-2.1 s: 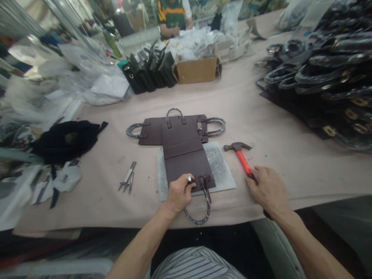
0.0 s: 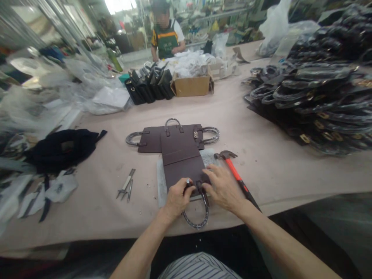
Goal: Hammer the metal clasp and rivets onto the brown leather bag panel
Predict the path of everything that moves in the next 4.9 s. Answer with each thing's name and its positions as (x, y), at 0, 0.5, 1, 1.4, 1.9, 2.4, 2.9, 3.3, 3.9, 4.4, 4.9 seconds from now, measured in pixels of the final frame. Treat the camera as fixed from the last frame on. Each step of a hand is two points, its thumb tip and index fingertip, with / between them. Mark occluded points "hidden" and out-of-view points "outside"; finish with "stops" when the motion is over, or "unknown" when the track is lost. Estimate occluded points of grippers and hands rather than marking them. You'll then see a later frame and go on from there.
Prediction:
red and black claw hammer: (238, 177) (238, 177) (238, 177) (238, 177) (238, 177) (238, 177) (238, 177) (238, 177) (238, 182) (223, 189) (239, 181)
flat steel chisel punch: (189, 184) (148, 173) (148, 185) stops
thin round steel punch: (130, 191) hidden hidden hidden (134, 183) (178, 177) (182, 179) (185, 182) (187, 183) stops
left hand: (192, 187)/(193, 185) (153, 175)/(153, 175) (130, 184)/(132, 186) (130, 184)/(129, 187) (136, 184)/(138, 187) (184, 177)/(180, 177) (186, 180)/(185, 180) (187, 183)/(190, 184) (188, 185)/(192, 186) stops
right hand: (205, 183)/(204, 171) (198, 190)/(193, 178) (197, 187)/(194, 177) (196, 186)/(193, 176) (197, 188)/(193, 178) (196, 190)/(193, 177) (196, 190)/(193, 178) (196, 190)/(193, 178) (234, 188)/(238, 188) (225, 196)/(234, 204) (233, 197)/(237, 202)

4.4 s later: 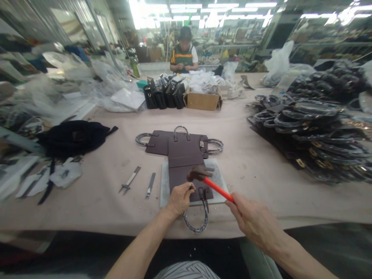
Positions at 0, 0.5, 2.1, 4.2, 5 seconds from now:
red and black claw hammer: (226, 195) (240, 190) stops
brown leather bag panel with handles: (166, 143) (166, 143) (166, 143) (166, 143) (181, 145)
thin round steel punch: (191, 188) (191, 187) (146, 178) (144, 187) (144, 187)
left hand: (192, 190)/(196, 191) (192, 190)/(196, 191) (150, 180)/(150, 184) (141, 191)/(142, 191) (141, 190)/(143, 191)
right hand: (229, 200)/(235, 209) (236, 200)/(239, 207) (207, 207)/(203, 186) unknown

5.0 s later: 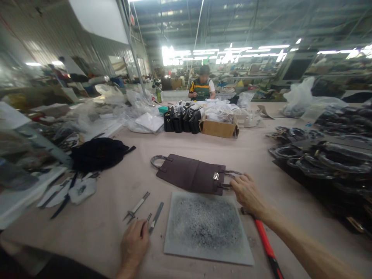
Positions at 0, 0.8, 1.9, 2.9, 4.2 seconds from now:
brown leather bag panel with handles: (192, 174) (196, 200) stops
thin round steel punch: (148, 219) (144, 225) (146, 221) (141, 229) (141, 229)
left hand: (145, 223)/(146, 225) (143, 224)/(145, 225) (146, 221)/(144, 223) (138, 213)/(137, 215) (142, 214)/(138, 214)
right hand: (233, 186)/(232, 189) outside/(194, 246) (207, 253)/(198, 227) (204, 246)/(199, 223) (202, 245)/(199, 223)

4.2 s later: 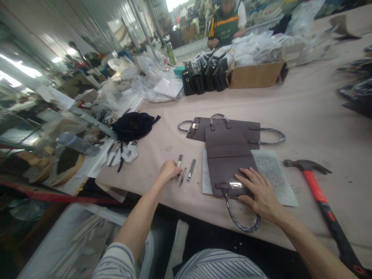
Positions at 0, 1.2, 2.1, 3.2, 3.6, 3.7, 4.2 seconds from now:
two-pronged steel punch: (179, 164) (178, 168) (178, 168) (178, 165) (179, 163) (187, 164) (205, 180)
left hand: (180, 170)/(176, 170) (220, 196)/(224, 184) (219, 194)/(225, 184) (182, 170)/(177, 173) (187, 167)/(185, 169) (192, 169)/(191, 167) (215, 183)/(214, 182)
right hand: (240, 192)/(235, 175) (246, 198)/(241, 183) (240, 188)/(236, 177) stops

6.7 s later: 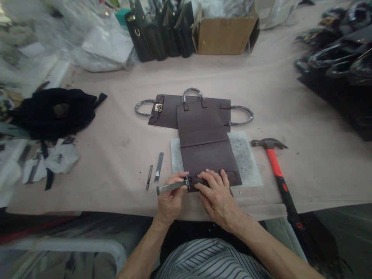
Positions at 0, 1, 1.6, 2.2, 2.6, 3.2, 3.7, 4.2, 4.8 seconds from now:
red and black claw hammer: (279, 175) (279, 175) (279, 175) (279, 175) (279, 175) (279, 175) (280, 174) (272, 183) (256, 202)
two-pronged steel punch: (173, 186) (176, 187) (174, 185) (178, 182) (182, 182) (187, 180) (189, 180) (193, 178) (194, 177)
left hand: (185, 185)/(185, 183) (187, 185)/(187, 184) (185, 184)/(185, 182) (188, 182)/(189, 181) (191, 181)/(193, 182) (194, 181)/(196, 180) (195, 181)/(197, 180) (196, 181)/(199, 180) (195, 181)/(200, 178)
right hand: (203, 193)/(193, 187) (203, 197)/(193, 187) (204, 196)/(193, 187) (204, 197)/(193, 187) (201, 198)/(193, 187) (202, 199)/(194, 187) (274, 178)/(273, 169) unknown

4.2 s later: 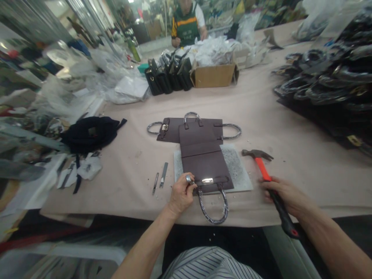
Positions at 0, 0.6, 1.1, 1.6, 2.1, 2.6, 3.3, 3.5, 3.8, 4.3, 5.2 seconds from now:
red and black claw hammer: (253, 182) (230, 189) (281, 171) (269, 176) (277, 187) stops
two-pronged steel punch: (190, 181) (191, 180) (192, 177) (193, 180) (189, 181) (183, 182) (184, 176) (191, 176) (192, 175) (206, 173) (213, 176)
left hand: (193, 183)/(195, 182) (192, 184)/(196, 180) (193, 184)/(197, 182) (193, 184)/(197, 182) (193, 184)/(194, 182) (191, 183)/(192, 182) (194, 178)/(195, 177) (199, 178)/(201, 177) (202, 177)/(203, 176) (216, 175)/(217, 174) (222, 178)/(224, 176)

